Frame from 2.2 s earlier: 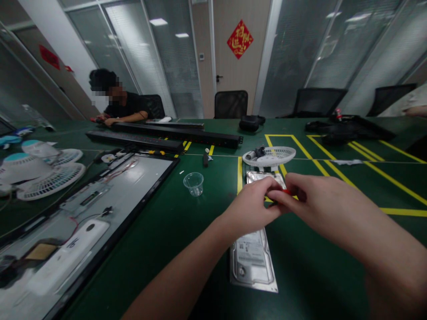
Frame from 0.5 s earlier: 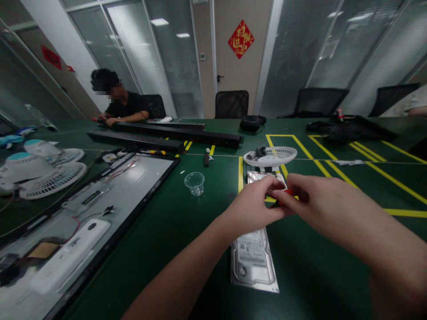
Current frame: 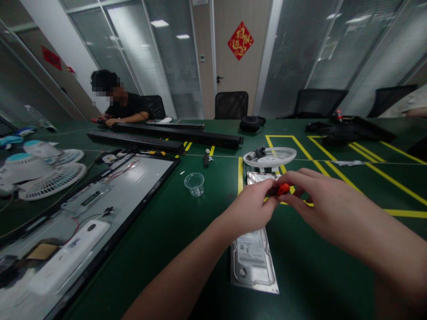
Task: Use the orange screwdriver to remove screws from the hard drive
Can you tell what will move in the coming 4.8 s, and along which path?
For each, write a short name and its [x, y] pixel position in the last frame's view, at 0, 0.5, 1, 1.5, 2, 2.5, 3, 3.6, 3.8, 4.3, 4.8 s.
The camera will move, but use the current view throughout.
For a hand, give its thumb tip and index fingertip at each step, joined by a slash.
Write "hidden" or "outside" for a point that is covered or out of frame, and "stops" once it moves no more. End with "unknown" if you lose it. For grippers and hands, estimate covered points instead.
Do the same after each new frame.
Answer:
left hand: [280, 198]/[288, 192] [291, 210]/[290, 194] [282, 200]/[288, 191] [290, 209]/[289, 196] [283, 200]/[288, 192] [284, 207]/[286, 197] [286, 203]/[288, 189] [281, 204]/[287, 196] [281, 199]/[287, 192] [288, 209]/[285, 199] [283, 201]/[288, 184]
right hand: [284, 193]/[279, 188] [277, 192]/[283, 193] [285, 193]/[277, 189] [276, 192]/[283, 193] [290, 192]/[278, 190] [273, 194]/[282, 195] [289, 194]/[275, 190] [274, 196]/[285, 193] [289, 194]/[278, 189] [275, 195]/[283, 194] [293, 192]/[276, 187]

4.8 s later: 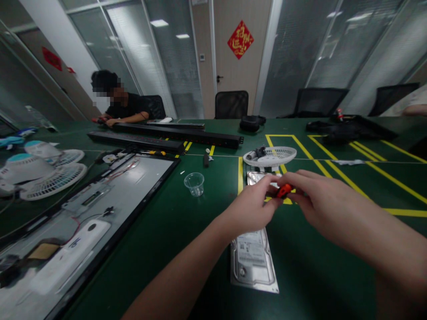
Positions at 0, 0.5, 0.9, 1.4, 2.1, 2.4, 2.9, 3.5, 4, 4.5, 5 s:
left hand: [283, 200]/[288, 183] [285, 205]/[285, 197] [283, 200]/[288, 190] [289, 207]/[284, 199] [293, 211]/[288, 194] [286, 204]/[287, 198] [289, 207]/[290, 193] [284, 205]/[285, 194] [291, 210]/[288, 198] [283, 202]/[286, 189] [290, 210]/[286, 201]
right hand: [293, 191]/[277, 186] [274, 194]/[286, 193] [290, 192]/[278, 190] [274, 192]/[287, 195] [279, 193]/[284, 193] [274, 194]/[288, 193] [286, 193]/[278, 193] [277, 196]/[281, 191] [278, 193]/[284, 195] [285, 194]/[277, 187] [274, 192]/[286, 195]

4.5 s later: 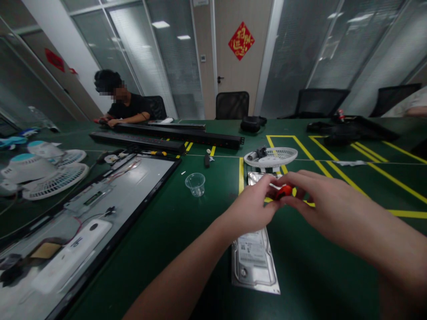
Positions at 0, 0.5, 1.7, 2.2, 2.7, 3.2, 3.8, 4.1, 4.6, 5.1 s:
left hand: [284, 203]/[287, 189] [290, 210]/[286, 202] [286, 208]/[285, 203] [286, 205]/[288, 192] [288, 210]/[284, 205] [291, 209]/[290, 195] [283, 205]/[285, 193] [292, 211]/[289, 196] [281, 210]/[288, 194] [288, 213]/[287, 201]
right hand: [286, 195]/[277, 187] [275, 193]/[286, 196] [272, 195]/[289, 198] [294, 194]/[279, 189] [273, 193]/[290, 198] [291, 196]/[283, 195] [288, 197]/[276, 188] [289, 196]/[284, 196] [276, 201]/[282, 193] [280, 200]/[286, 198]

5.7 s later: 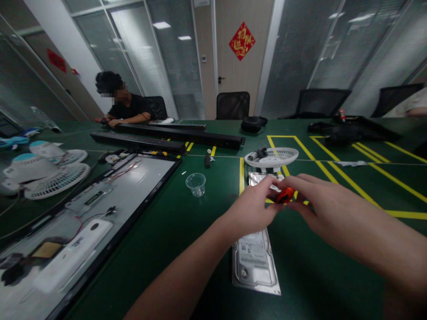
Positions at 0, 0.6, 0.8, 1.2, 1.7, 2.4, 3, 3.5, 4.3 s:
left hand: [284, 206]/[288, 192] [286, 211]/[287, 207] [289, 209]/[290, 201] [289, 211]/[289, 200] [296, 211]/[290, 197] [291, 207]/[288, 198] [292, 210]/[289, 200] [289, 211]/[287, 204] [289, 210]/[289, 197]
right hand: [292, 199]/[277, 187] [275, 199]/[286, 199] [286, 200]/[281, 194] [291, 197]/[282, 197] [287, 195]/[286, 197] [290, 198]/[279, 193] [289, 197]/[281, 197] [278, 197]/[285, 197] [294, 193]/[281, 195]

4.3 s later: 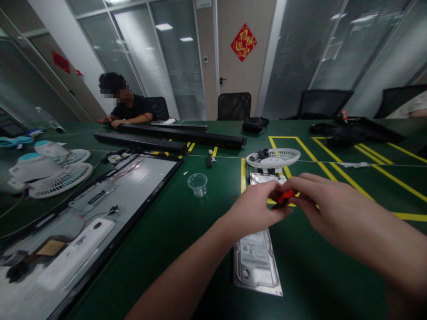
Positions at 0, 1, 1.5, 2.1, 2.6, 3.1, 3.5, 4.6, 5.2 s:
left hand: [292, 211]/[291, 198] [293, 207]/[290, 196] [291, 210]/[292, 201] [288, 211]/[286, 201] [286, 211]/[286, 201] [286, 213]/[286, 204] [286, 212]/[285, 206] [284, 212]/[282, 210] [284, 212]/[284, 207]
right hand: [296, 194]/[283, 196] [293, 198]/[281, 192] [295, 198]/[283, 195] [284, 199]/[280, 195] [291, 202]/[273, 197] [290, 203]/[276, 202] [285, 203]/[279, 200] [276, 197]/[289, 197] [279, 200]/[287, 201]

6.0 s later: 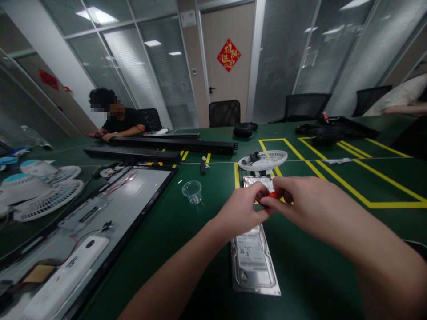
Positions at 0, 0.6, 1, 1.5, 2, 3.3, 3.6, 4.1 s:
right hand: [267, 197]/[274, 196] [270, 196]/[266, 196] [261, 194]/[258, 193] [270, 199]/[268, 182] [268, 199]/[268, 181] [273, 198]/[271, 183] stops

